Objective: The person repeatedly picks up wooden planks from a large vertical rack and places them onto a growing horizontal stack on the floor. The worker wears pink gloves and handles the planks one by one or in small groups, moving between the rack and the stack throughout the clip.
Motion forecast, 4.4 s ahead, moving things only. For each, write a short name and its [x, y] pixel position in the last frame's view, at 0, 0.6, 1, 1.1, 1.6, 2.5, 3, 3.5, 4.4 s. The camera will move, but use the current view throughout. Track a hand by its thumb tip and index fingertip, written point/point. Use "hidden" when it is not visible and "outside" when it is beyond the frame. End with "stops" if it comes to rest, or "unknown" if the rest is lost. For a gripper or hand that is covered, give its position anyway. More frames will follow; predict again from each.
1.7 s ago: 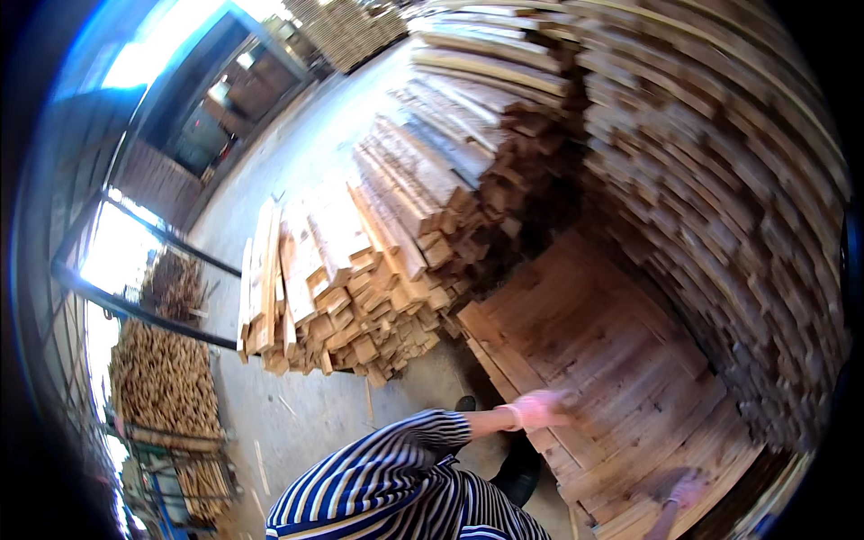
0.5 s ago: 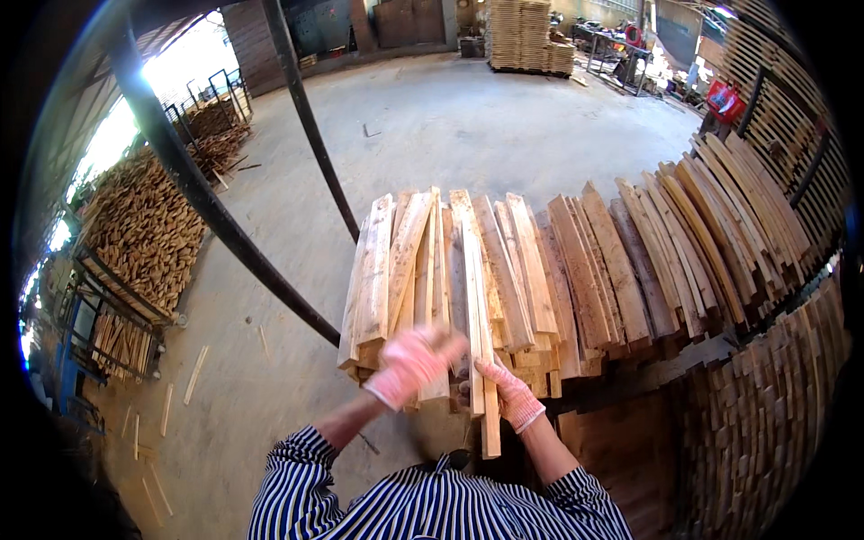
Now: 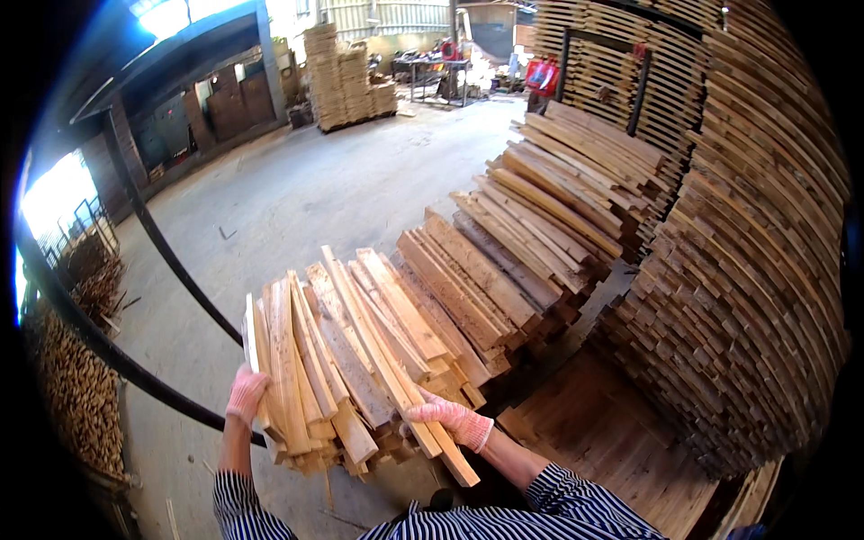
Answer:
bundle of narrow wooden planks: [391, 364] [417, 424] [513, 358] [584, 364] [617, 459] [577, 460] [565, 468] [602, 417] [546, 470]
left hand: [268, 381]/[268, 375] [387, 405]/[412, 403] [529, 422]/[538, 394] [577, 427]/[585, 398] [621, 448]/[632, 430] [580, 452]/[574, 453] [578, 470]/[573, 471] [620, 445]/[607, 440] [528, 467]/[546, 447]
right hand: [407, 412]/[399, 388] [446, 473]/[446, 424] [537, 449]/[550, 397] [568, 437]/[588, 393] [607, 451]/[623, 431] [665, 480]/[670, 461] [605, 404]/[611, 389] [615, 461]/[620, 439] outside

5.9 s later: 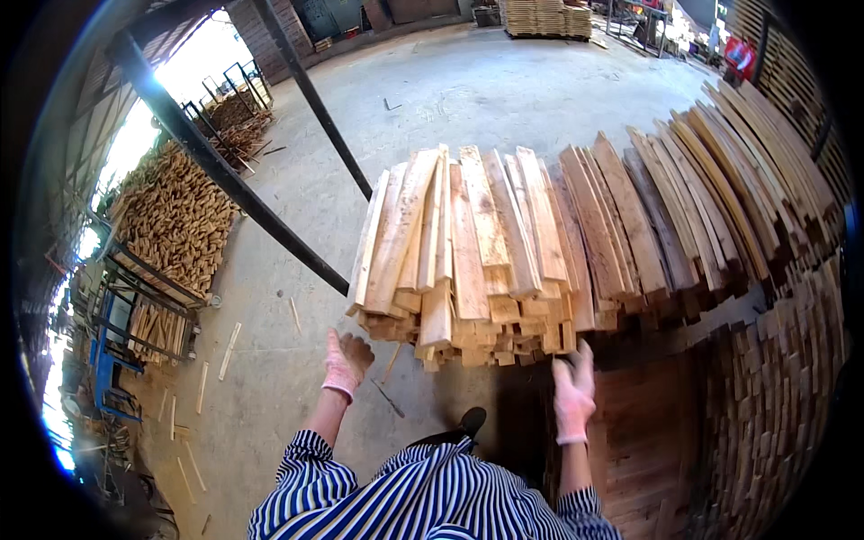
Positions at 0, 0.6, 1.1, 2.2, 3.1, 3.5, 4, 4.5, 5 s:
wide wooden plank: [401, 229] [393, 234] [423, 239] [572, 325] [679, 429] [615, 426] [623, 422] [615, 379] [614, 379]
wide wooden plank: hidden [404, 214] [436, 207] [693, 357] [714, 470] [640, 502] [661, 502] [655, 524] [655, 524]
left hand: [330, 333]/[351, 338] [397, 271]/[394, 278] [432, 255]/[419, 257] [596, 449]/[606, 426] [667, 464]/[677, 443] [632, 428]/[627, 424] [641, 434]/[635, 401] [624, 398]/[632, 367] [626, 382]/[631, 360]
right hand: [554, 367]/[577, 345] [412, 234]/[437, 247] [455, 239]/[447, 252] [643, 433]/[670, 382] [670, 472]/[678, 461] [632, 496]/[626, 500] [637, 493]/[646, 522] [627, 474]/[654, 487] [619, 404]/[641, 411]

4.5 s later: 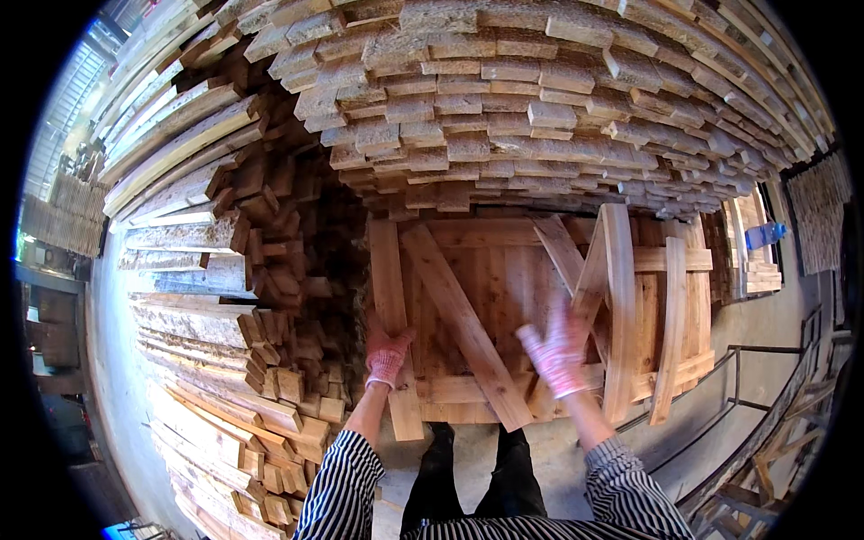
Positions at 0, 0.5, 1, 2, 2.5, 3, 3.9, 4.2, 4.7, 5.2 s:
wide wooden plank: [393, 328] [396, 319] [390, 314] [385, 318] [372, 320] [377, 315] [397, 329] [388, 338] hidden hidden
wide wooden plank: [466, 324] [428, 320] [417, 324] [417, 324] [417, 324] [417, 324] [417, 324] [417, 324] hidden hidden
wide wooden plank: [620, 310] [620, 310] [629, 309] [443, 323] [443, 323] [443, 323] [443, 323] hidden hidden hidden
wide wooden plank: [581, 310] [581, 310] [581, 310] [585, 312] [473, 324] [473, 324] [473, 324] hidden hidden hidden
wide wooden plank: [574, 277] [574, 277] [574, 277] [574, 277] [574, 277] [557, 323] [514, 330] [494, 350] hidden hidden
left hand: [415, 330]/[378, 309] [398, 315]/[374, 296] [401, 311]/[379, 293] [405, 307]/[396, 301] [396, 320]/[390, 302] [392, 306]/[386, 300] [403, 315]/[399, 294] [413, 330]/[374, 319] [276, 466]/[239, 475] [265, 473]/[229, 477]
right hand: [526, 336]/[561, 296] [420, 341]/[438, 309] [609, 306]/[638, 283] [563, 318]/[593, 292] [533, 311]/[555, 283] [493, 310]/[517, 286] [520, 310]/[534, 283] [446, 342]/[450, 305] [244, 456]/[224, 418] [264, 458]/[241, 426]

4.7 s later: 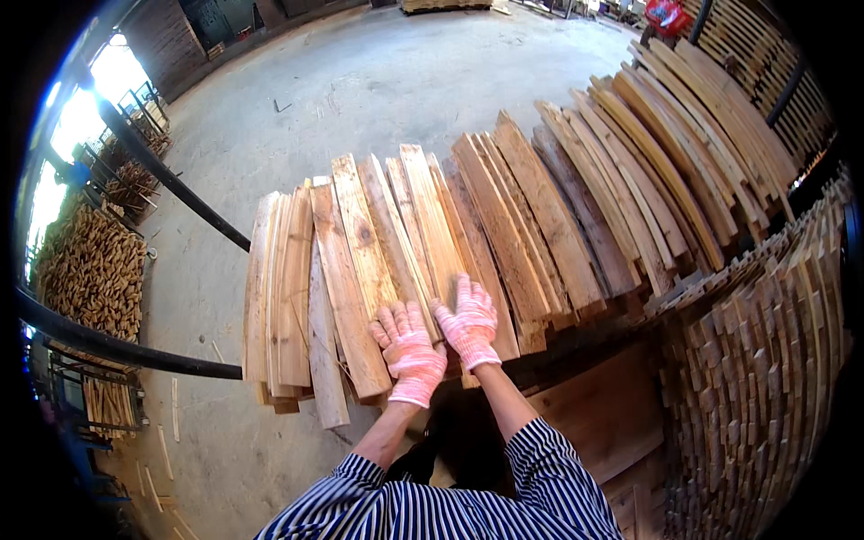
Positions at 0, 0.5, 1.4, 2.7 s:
bundle of wide wooden planks: [432, 229] [432, 229] [417, 234] [513, 417]
left hand: [445, 347]/[412, 308] [441, 342]/[410, 300] [360, 309]/[332, 275] [466, 385]/[485, 380]
right hand: [438, 308]/[468, 278] [450, 333]/[465, 297] [425, 328]/[450, 295] [523, 499]/[532, 457]

